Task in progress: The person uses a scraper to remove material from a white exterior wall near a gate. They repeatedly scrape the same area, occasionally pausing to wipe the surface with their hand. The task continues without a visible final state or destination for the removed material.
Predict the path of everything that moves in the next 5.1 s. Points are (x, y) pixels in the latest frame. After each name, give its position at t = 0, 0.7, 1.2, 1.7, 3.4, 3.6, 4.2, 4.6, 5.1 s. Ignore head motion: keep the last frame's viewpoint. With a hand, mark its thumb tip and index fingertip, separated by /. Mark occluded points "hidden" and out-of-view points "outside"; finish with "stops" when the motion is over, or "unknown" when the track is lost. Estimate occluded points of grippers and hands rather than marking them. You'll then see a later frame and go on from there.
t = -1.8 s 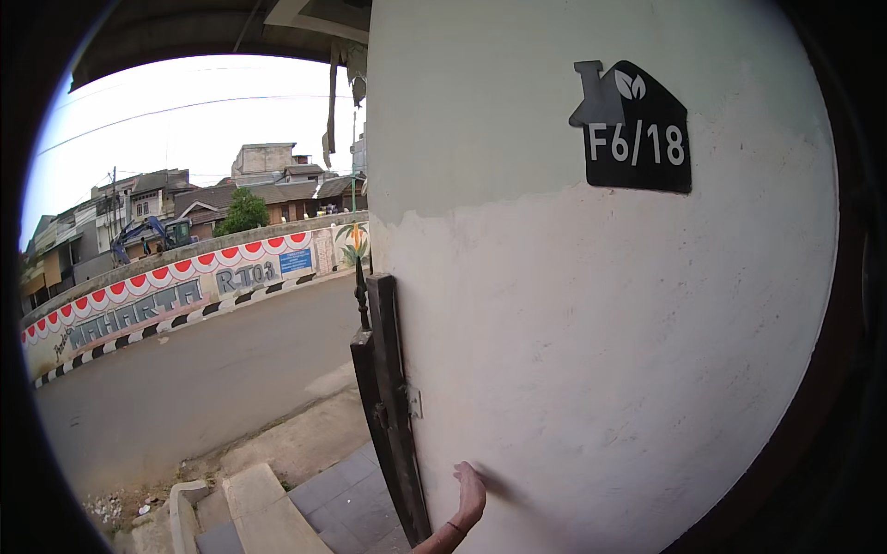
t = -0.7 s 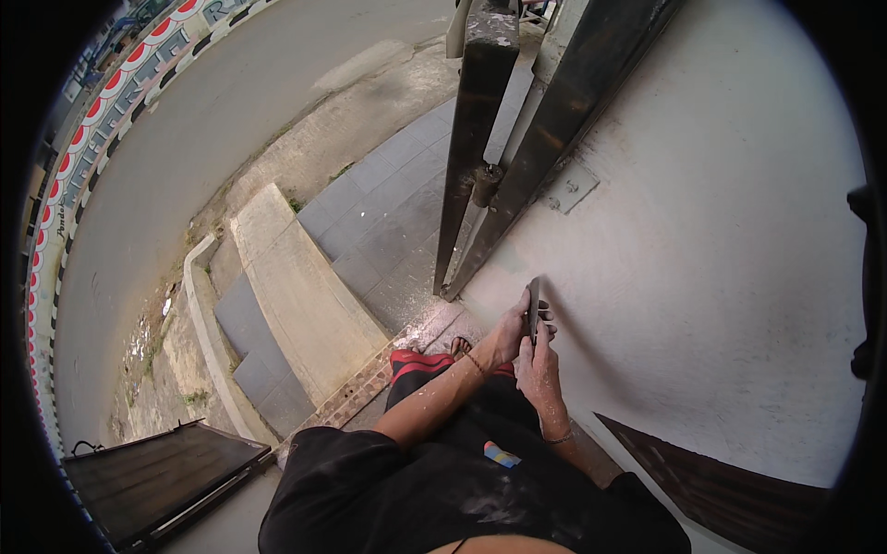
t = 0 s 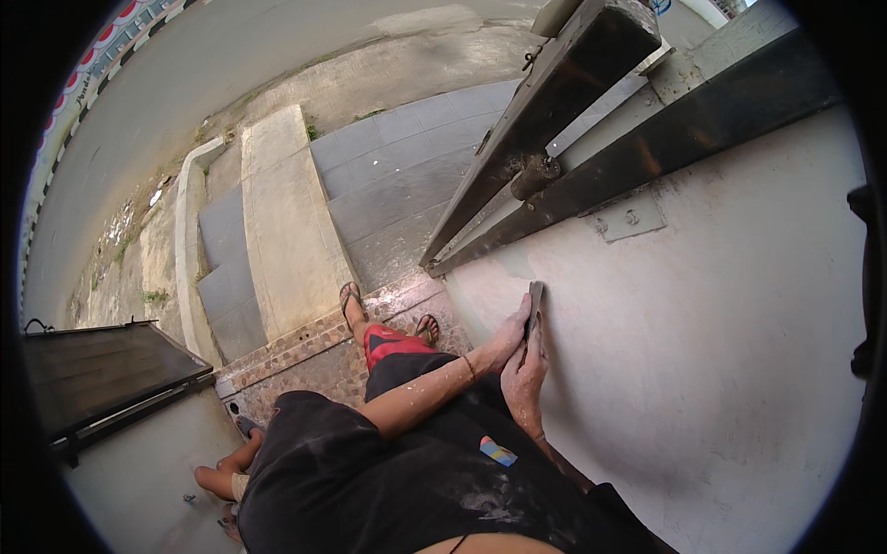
metal scraper with yellow handle: (534, 316) (528, 315) (524, 304) (519, 292) (530, 309) (529, 308) (529, 307) (535, 314) (534, 313)
left hand: (524, 292)/(535, 327) (524, 298)/(537, 346) (515, 283)/(532, 327) (514, 271)/(528, 308) (527, 293)/(541, 330) stops
right hand: (522, 341)/(536, 312) (519, 341)/(534, 312) (515, 328)/(529, 300) (511, 313)/(523, 286) (521, 338)/(535, 310) stops

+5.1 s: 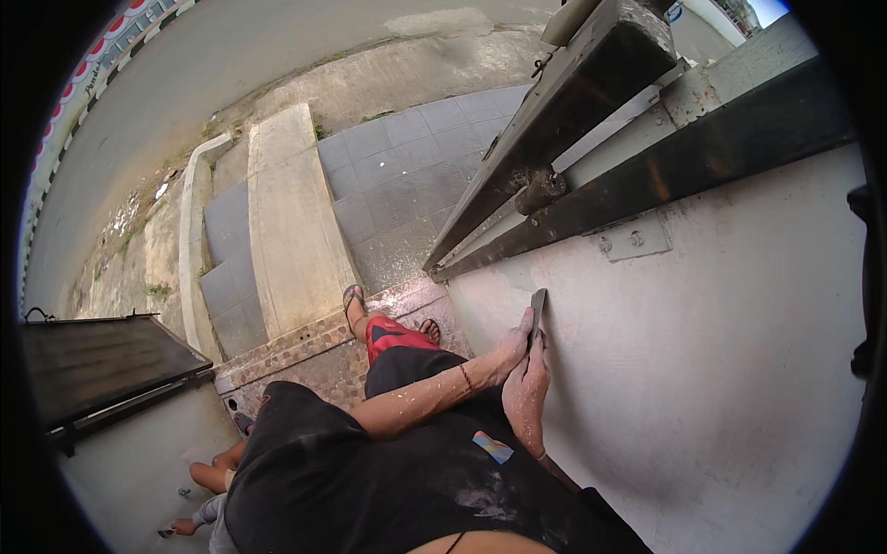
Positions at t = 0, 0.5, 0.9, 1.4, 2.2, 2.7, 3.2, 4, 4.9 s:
left hand: (527, 303)/(542, 342) (529, 303)/(542, 341) (530, 303)/(543, 343) (530, 301)/(540, 341) (531, 298)/(538, 332) (527, 295)/(536, 329) (528, 295)/(535, 329) (525, 291)/(534, 324) (523, 290)/(529, 322)
right hand: (524, 351)/(536, 322) (524, 348)/(539, 319) (522, 353)/(540, 320) (519, 355)/(533, 325) (529, 346)/(533, 321) (532, 342)/(535, 316) (531, 346)/(534, 319) (528, 340)/(530, 314) (521, 334)/(524, 309)

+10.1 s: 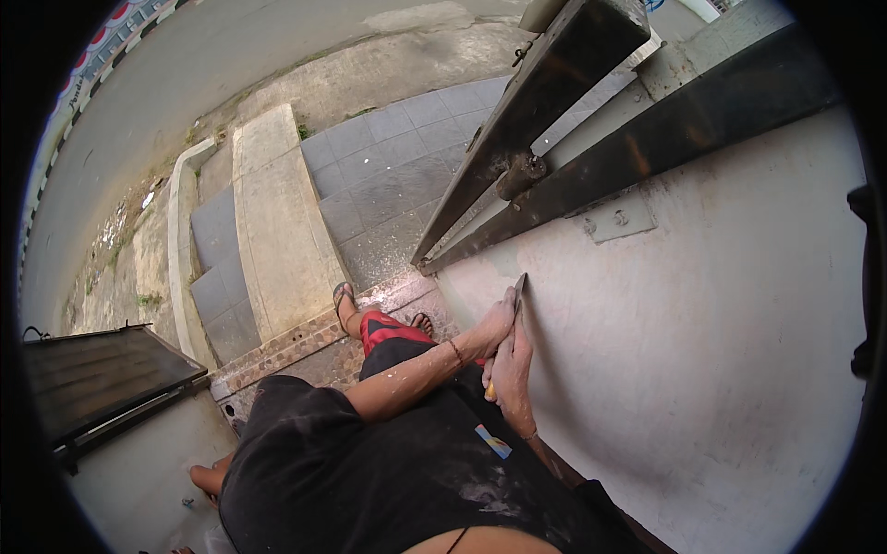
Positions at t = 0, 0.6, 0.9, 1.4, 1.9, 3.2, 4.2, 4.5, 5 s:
metal scraper with yellow handle: (514, 319) (512, 315) (512, 306) (516, 313) (505, 297) (511, 308) (511, 301) (515, 302) (519, 304)
left hand: (508, 289)/(515, 317) (508, 282)/(518, 308) (502, 281)/(513, 303) (507, 283)/(518, 307) (495, 266)/(506, 290) (509, 286)/(516, 319) (508, 283)/(518, 316) (507, 282)/(519, 316) (514, 286)/(527, 319)
right hand: (508, 328)/(516, 301) (510, 325)/(514, 298) (512, 317)/(512, 292) (516, 325)/(517, 298) (505, 307)/(510, 283) (494, 329)/(509, 311) (499, 326)/(517, 303) (499, 327)/(517, 305) (507, 329)/(520, 308)

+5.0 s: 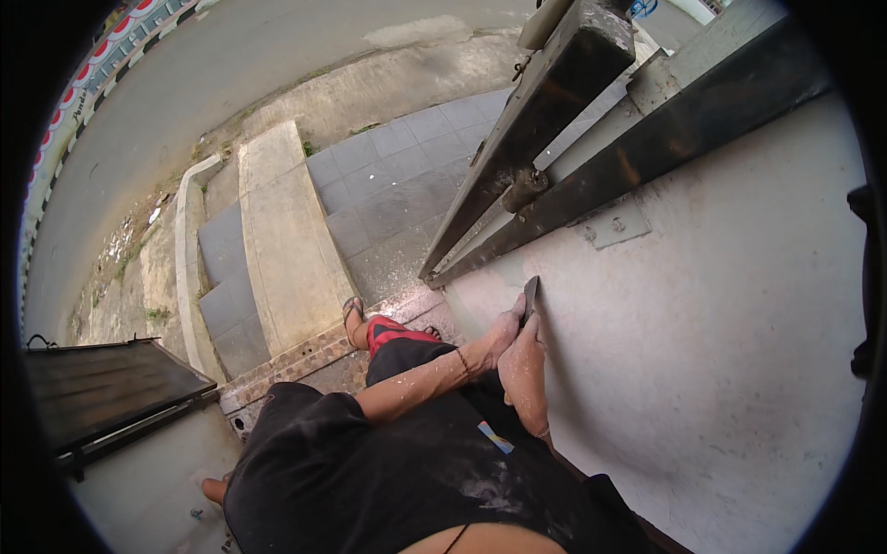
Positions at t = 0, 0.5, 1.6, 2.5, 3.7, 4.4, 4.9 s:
metal scraper with yellow handle: (527, 312) (525, 309) (522, 305) (521, 313) (514, 293) (522, 299) (511, 286)
left hand: (522, 294)/(535, 326) (521, 290)/(532, 323) (520, 285)/(531, 319) (516, 288)/(524, 321) (504, 274)/(526, 306) (519, 284)/(532, 317) (506, 270)/(527, 298)
right hand: (516, 336)/(528, 315) (514, 330)/(526, 313) (510, 329)/(524, 312) (504, 329)/(519, 312) (502, 317)/(514, 298) (509, 326)/(525, 306) (507, 311)/(516, 294)

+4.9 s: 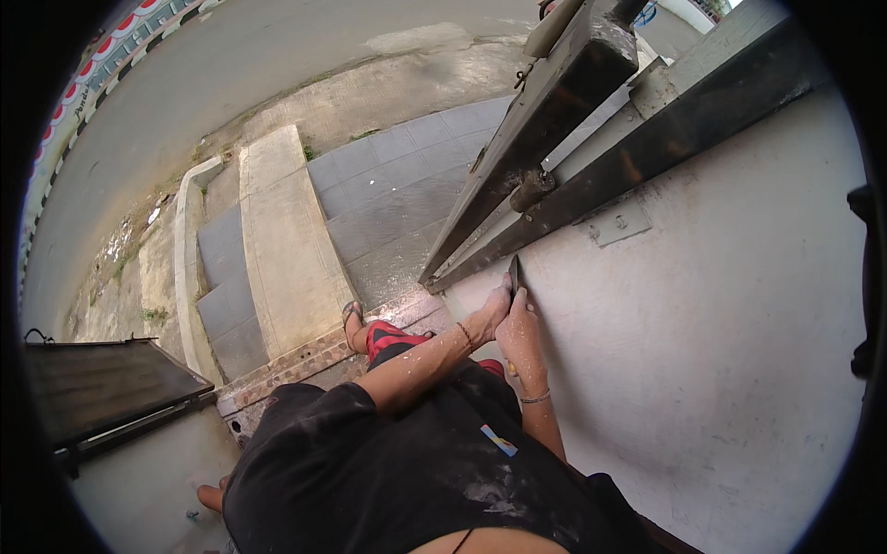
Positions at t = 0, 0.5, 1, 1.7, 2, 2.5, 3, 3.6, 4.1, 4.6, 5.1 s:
metal scraper with yellow handle: (513, 288) (474, 325) (510, 332) (585, 407) (574, 396) (662, 442) (673, 432) (662, 404) (616, 370) (531, 314) (523, 303)
left hand: (507, 272)/(528, 300) (344, 334)/(352, 335) (348, 430)/(338, 427) (351, 453)/(342, 455) (342, 444)/(339, 447) (432, 327)/(425, 321) (573, 244)/(540, 221) (529, 285)/(517, 278) (528, 299)/(522, 291) (516, 287)/(534, 312) (523, 283)/(534, 326)
right hand: (510, 312)/(518, 295) (473, 333)/(475, 325) (506, 347)/(513, 331) (582, 409)/(581, 397) (570, 397)/(567, 393) (650, 451)/(641, 449) (663, 444)/(656, 436) (652, 416)/(651, 399) (608, 379)/(602, 371) (520, 328)/(534, 310) (506, 327)/(525, 308)

